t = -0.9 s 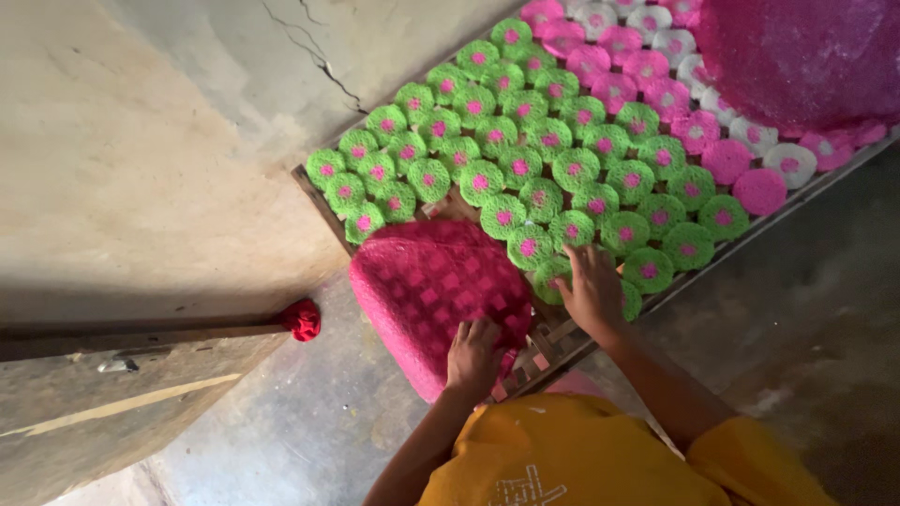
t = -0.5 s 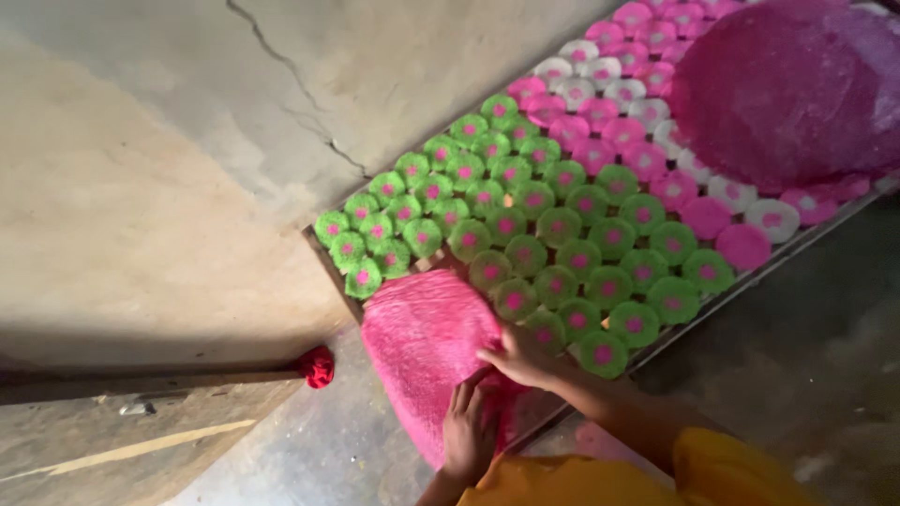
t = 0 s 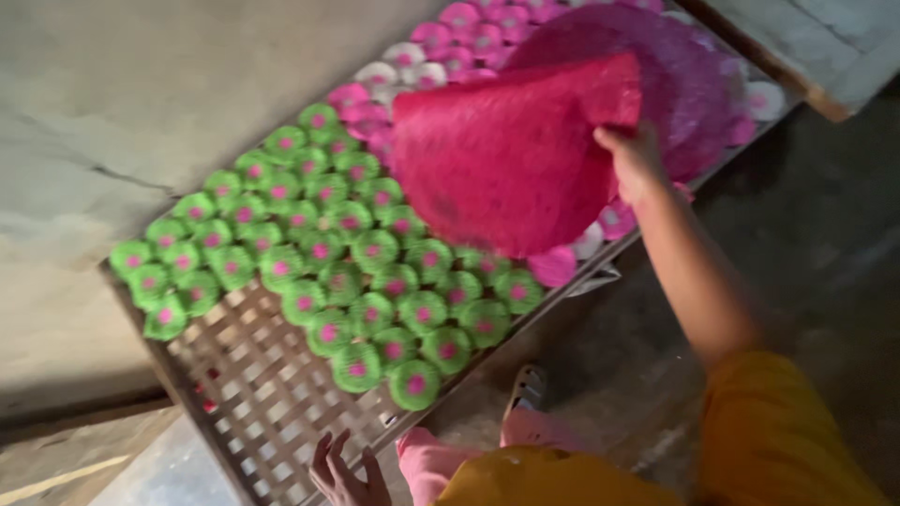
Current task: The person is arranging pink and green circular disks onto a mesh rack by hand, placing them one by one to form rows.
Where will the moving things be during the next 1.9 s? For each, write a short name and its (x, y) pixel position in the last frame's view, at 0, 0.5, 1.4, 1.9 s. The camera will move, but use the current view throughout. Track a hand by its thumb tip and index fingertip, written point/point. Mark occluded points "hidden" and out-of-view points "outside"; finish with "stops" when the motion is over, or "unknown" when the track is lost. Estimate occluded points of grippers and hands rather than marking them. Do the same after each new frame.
round crimson-pink mesh sheet: (509, 157) (582, 140) (591, 148) (618, 123)
stack of round purple-pink sheets: (672, 87) (672, 87) (672, 87) (564, 166)
left hand: (370, 448)/(347, 431) (442, 373)/(427, 358) (533, 237)/(527, 222) (633, 197)/(621, 189)
right hand: (592, 134)/(591, 121) (650, 136)/(690, 106) (667, 122)/(693, 107) (635, 110)/(619, 111)

